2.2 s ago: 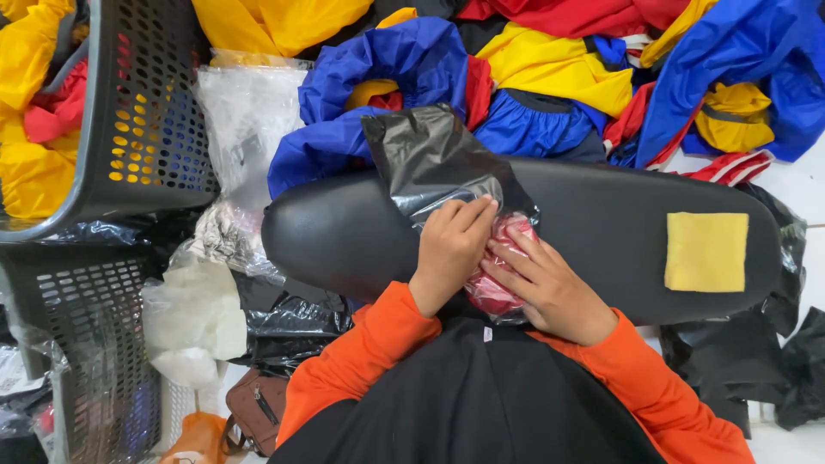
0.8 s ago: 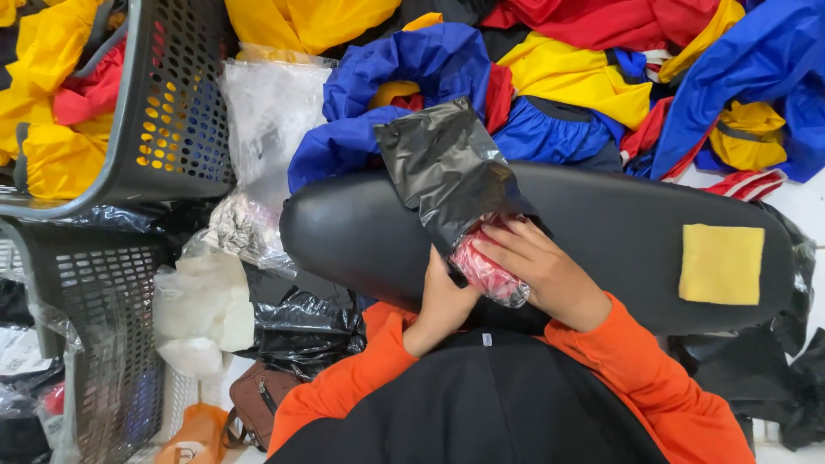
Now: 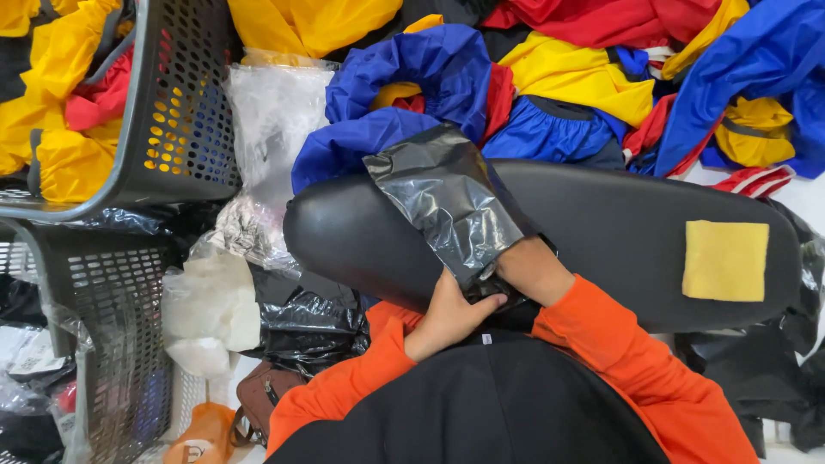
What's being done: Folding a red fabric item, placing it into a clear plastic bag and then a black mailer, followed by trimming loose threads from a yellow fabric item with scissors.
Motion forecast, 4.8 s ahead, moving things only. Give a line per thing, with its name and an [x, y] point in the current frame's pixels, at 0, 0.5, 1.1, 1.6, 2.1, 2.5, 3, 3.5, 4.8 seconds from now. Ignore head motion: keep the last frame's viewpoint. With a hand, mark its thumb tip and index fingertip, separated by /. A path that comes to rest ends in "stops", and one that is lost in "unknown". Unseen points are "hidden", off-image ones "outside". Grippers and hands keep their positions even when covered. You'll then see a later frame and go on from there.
black plastic mailer: [454, 213] [471, 229] [483, 237] [478, 243] [478, 246] [472, 247] [473, 250] [469, 261] [468, 238]
left hand: [508, 301]/[481, 258] [503, 346]/[504, 310] [501, 272]/[498, 212] [447, 284]/[483, 273] [462, 308]/[477, 302] [430, 295]/[453, 281] [424, 299]/[446, 289] [421, 295]/[389, 283] [484, 273]/[490, 227]
right hand: [479, 274]/[477, 260] [500, 276]/[496, 265] [518, 306]/[509, 293] [596, 267]/[580, 252] [568, 272]/[554, 271] [526, 303]/[527, 269] [539, 281]/[534, 287] [529, 256]/[529, 265] [470, 274]/[464, 223]

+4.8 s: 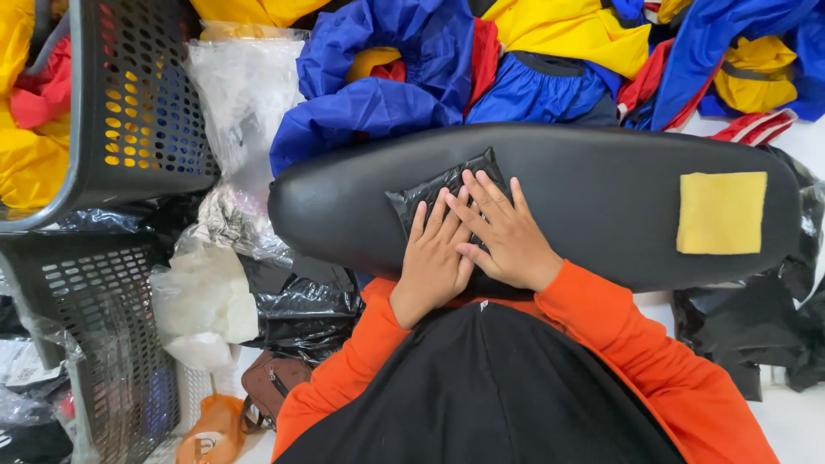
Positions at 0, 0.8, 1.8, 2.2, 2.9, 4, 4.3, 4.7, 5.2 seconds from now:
black plastic mailer: [454, 213] [453, 211] [477, 220] [489, 237] [500, 229] [492, 233] [491, 228] [494, 228] [483, 227]
left hand: [472, 248]/[476, 200] [471, 246]/[479, 201] [333, 213]/[365, 163] [330, 258]/[395, 150] [489, 231]/[476, 227] [482, 229]/[475, 226] [486, 227]/[476, 223] [487, 228]/[478, 223] [458, 240]/[454, 210]
right hand: [458, 249]/[448, 197] [458, 249]/[447, 199] [448, 284]/[433, 226] [572, 223]/[516, 214] [471, 238]/[477, 187] [497, 233]/[505, 189] [504, 226]/[512, 182] [501, 223]/[509, 179] [512, 248]/[513, 220]

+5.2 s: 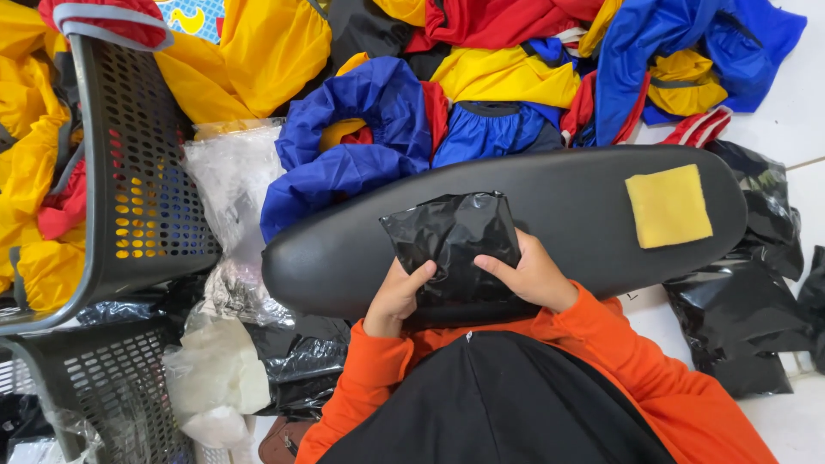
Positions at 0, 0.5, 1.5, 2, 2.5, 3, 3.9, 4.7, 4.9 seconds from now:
black plastic mailer: [456, 247] [453, 266] [767, 251] hidden hidden hidden [761, 187] stops
yellow fabric cover with black elastic trim: [505, 77] [505, 77] [505, 77] [505, 77] [505, 77] [494, 84] [441, 206] [476, 171] [476, 174]
left hand: [437, 263]/[431, 238] [447, 276]/[435, 243] [430, 250]/[450, 230] [416, 247]/[438, 225] [422, 253]/[442, 236] [409, 138]/[418, 139] [384, 131]/[399, 128] [315, 145]/[351, 106] [428, 158]/[427, 122]
right hand: [484, 260]/[481, 236] [490, 273]/[484, 270] [792, 275]/[792, 274] [694, 194]/[728, 164] [470, 115]/[481, 79] [468, 103]/[471, 101] [478, 167]/[504, 104] [461, 146]/[467, 136] [449, 159]/[450, 160]

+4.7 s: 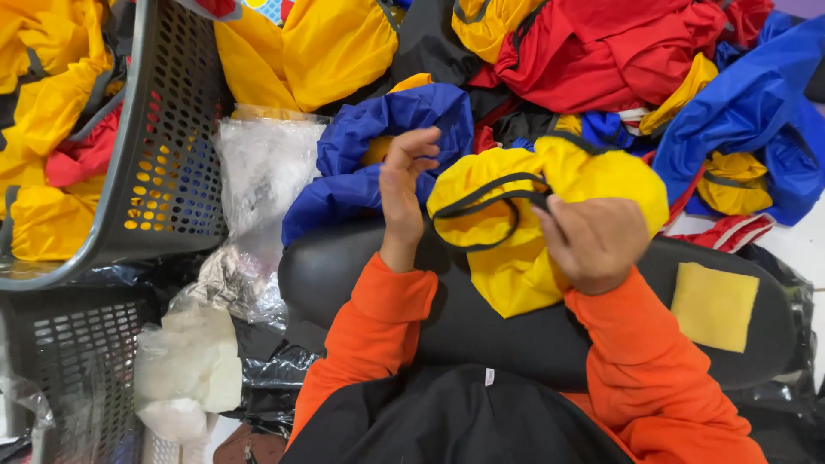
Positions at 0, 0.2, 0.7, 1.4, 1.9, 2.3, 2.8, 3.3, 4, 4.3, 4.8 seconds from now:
yellow fabric cover with black elastic trim: [539, 222] [537, 224] [541, 226] [529, 222] [521, 225] [520, 228] [523, 229] [520, 221] [521, 225] [520, 230] [531, 226]
left hand: [396, 163]/[436, 130] [505, 203]/[510, 166] [511, 207]/[522, 182] [493, 249]/[499, 149] [475, 212]/[488, 205] [473, 210]/[481, 207] [463, 201]/[473, 200] [496, 218]/[505, 165] [497, 215]/[504, 199] [491, 216]/[498, 204] [443, 194]/[452, 187]
right hand: [546, 202]/[555, 194] [528, 210]/[529, 211] [537, 207]/[542, 222] [534, 251]/[556, 239] [526, 204]/[533, 165] [524, 209]/[535, 199] [552, 195]/[559, 199] [529, 215]/[544, 217] [506, 237]/[520, 218] [531, 214]/[536, 188] [614, 175]/[643, 184]

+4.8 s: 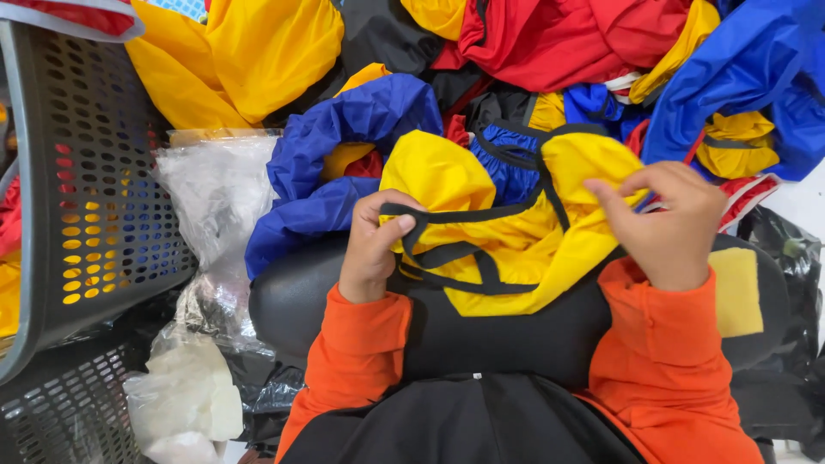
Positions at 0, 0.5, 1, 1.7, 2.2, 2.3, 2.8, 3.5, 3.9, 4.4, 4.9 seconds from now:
yellow fabric cover with black elastic trim: [513, 229] [520, 226] [515, 258] [511, 258] [495, 254] [494, 253] [494, 248] [441, 222] [472, 245] [477, 246] [464, 233]
left hand: [411, 223]/[421, 214] [443, 246]/[449, 235] [433, 203]/[405, 164] [450, 244]/[431, 249] [441, 246]/[429, 257] [440, 246]/[427, 256] [418, 236]/[401, 247] [524, 249]/[527, 230] [468, 233]/[469, 231] [459, 232]/[459, 234] [416, 224]/[415, 225]
right hand: [595, 182]/[626, 191] [520, 258]/[520, 241] [554, 267]/[561, 262] [595, 241]/[605, 234] [611, 224]/[613, 215] [612, 226]/[617, 216] [629, 260]/[630, 230] [547, 238]/[539, 242] [587, 237]/[586, 221] [588, 238]/[577, 240] [593, 233]/[586, 216]

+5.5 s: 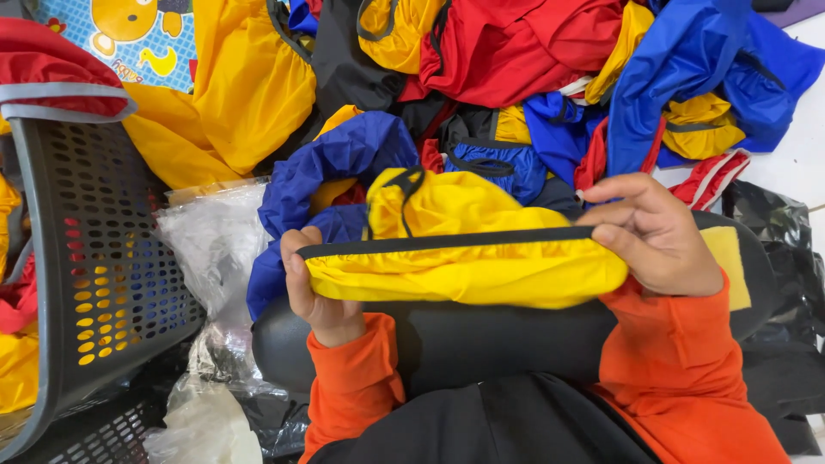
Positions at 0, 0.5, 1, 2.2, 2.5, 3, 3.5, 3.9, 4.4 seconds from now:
yellow fabric cover with black elastic trim: [462, 247] [531, 263] [600, 382] [468, 250] [471, 254] [456, 274] [455, 267] [456, 269] [501, 261]
left hand: [297, 258]/[311, 264] [305, 281]/[309, 274] [305, 456]/[310, 439] [395, 199]/[388, 206] [388, 214]/[385, 217] [376, 251]/[373, 249] [364, 214]/[366, 211] [502, 274]/[502, 213] [497, 231]/[484, 225]
right hand: [600, 237]/[595, 197] [758, 320]/[746, 283] unknown

